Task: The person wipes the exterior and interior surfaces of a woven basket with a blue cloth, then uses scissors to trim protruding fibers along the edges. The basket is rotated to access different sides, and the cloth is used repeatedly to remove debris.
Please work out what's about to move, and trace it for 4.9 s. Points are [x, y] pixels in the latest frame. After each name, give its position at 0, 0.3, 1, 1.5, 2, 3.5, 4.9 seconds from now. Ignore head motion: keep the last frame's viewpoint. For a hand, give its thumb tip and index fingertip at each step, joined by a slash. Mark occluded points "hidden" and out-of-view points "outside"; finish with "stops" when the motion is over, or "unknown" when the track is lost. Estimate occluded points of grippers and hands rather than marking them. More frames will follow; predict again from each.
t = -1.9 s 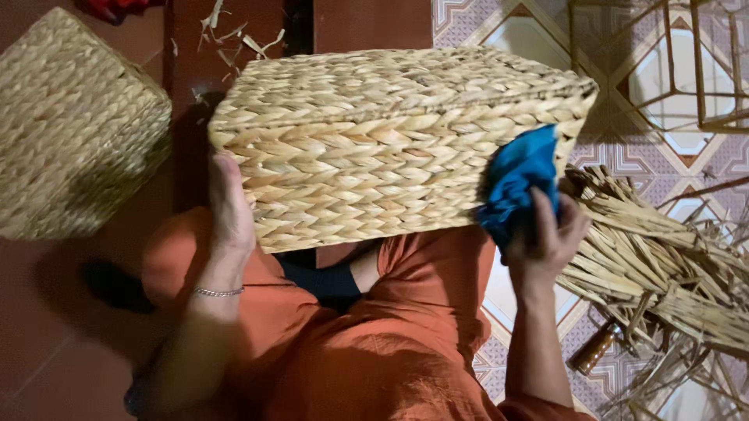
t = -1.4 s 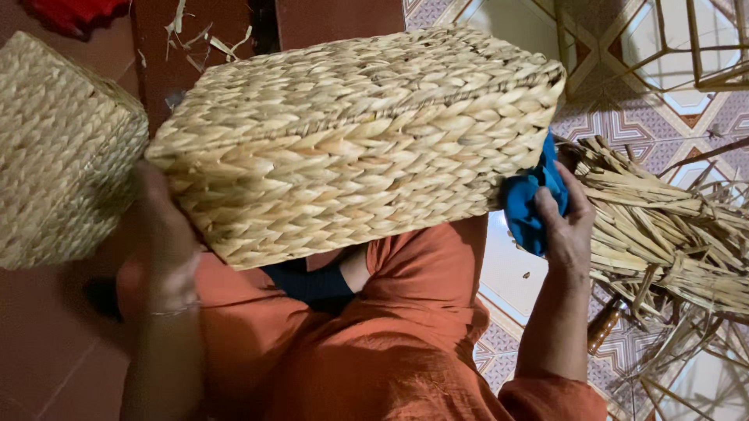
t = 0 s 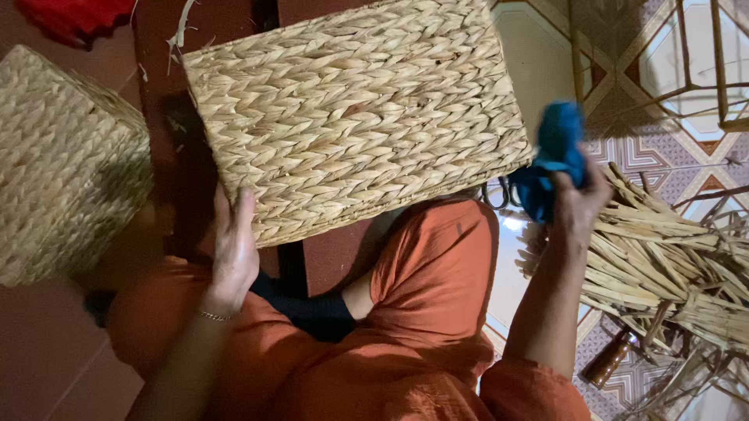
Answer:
rectangular woven basket: [357, 117] [349, 119] [372, 104] [350, 121] [351, 111] [381, 122] [356, 123]
blue cloth: [550, 161] [599, 122] [273, 180] [514, 127] [256, 212] [295, 196] [460, 96]
left hand: [243, 189]/[231, 164] [232, 191]/[230, 165] [232, 198]/[240, 181] [226, 202]/[231, 181] [216, 205]/[224, 182] [431, 184]/[466, 173] [235, 179]/[211, 167]
right hand: [555, 173]/[573, 144] [549, 164]/[602, 129] [298, 246]/[279, 207] [509, 150]/[522, 133] [273, 263]/[257, 231] [323, 262]/[322, 226] [468, 135]/[458, 113]

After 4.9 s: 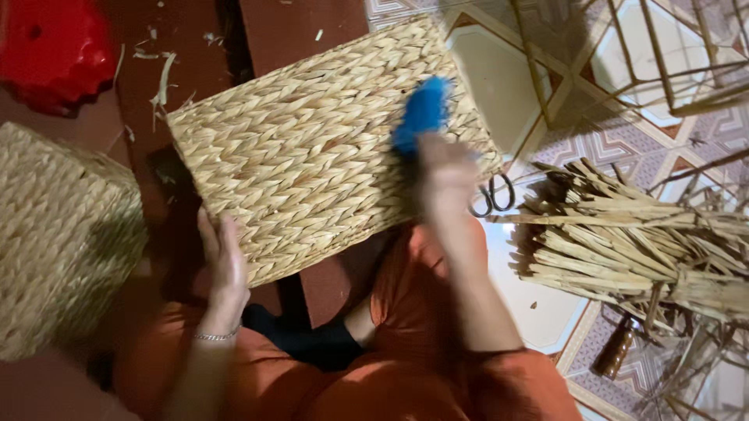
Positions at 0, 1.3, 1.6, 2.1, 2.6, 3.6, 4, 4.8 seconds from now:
rectangular woven basket: [334, 152] [346, 152] [329, 158] [346, 152] [345, 134] stops
blue cloth: [421, 117] [197, 178] [440, 45] [221, 157] [292, 160] [296, 137] stops
black metal scissors: [491, 189] [491, 189] [491, 189] [491, 189] [491, 189] [468, 185] [472, 187] [471, 177]
left hand: [225, 216]/[204, 208] [221, 219]/[215, 202] [229, 217]/[218, 199] [233, 216]/[219, 199] [230, 219]/[194, 195] [275, 216]/[258, 182] [410, 151]/[417, 146] [407, 140]/[407, 142]
right hand: [433, 150]/[420, 131] [239, 203]/[226, 186] [450, 75]/[450, 52] [230, 203]/[222, 170] [290, 211]/[311, 156] [479, 203]/[487, 193] [476, 198]/[484, 185] [472, 202]/[478, 157]

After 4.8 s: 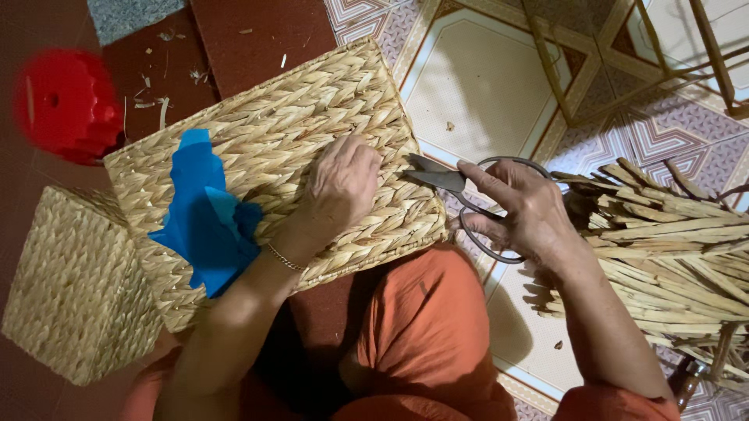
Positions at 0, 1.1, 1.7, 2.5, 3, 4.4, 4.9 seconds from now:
black metal scissors: [459, 189] [434, 187] [421, 181] [465, 140] [451, 136] [464, 155] [455, 144]
left hand: [370, 159]/[371, 162] [359, 171]/[370, 168] [360, 159]/[371, 164] [347, 180]/[350, 169] [358, 187]/[366, 170] [347, 69]/[353, 76] [350, 96]/[363, 92]
right hand: [461, 222]/[463, 164] [445, 216]/[434, 163] [436, 195]/[415, 158] [453, 177]/[470, 116] [454, 165]/[455, 117] [455, 177]/[463, 136] [445, 172]/[462, 125]

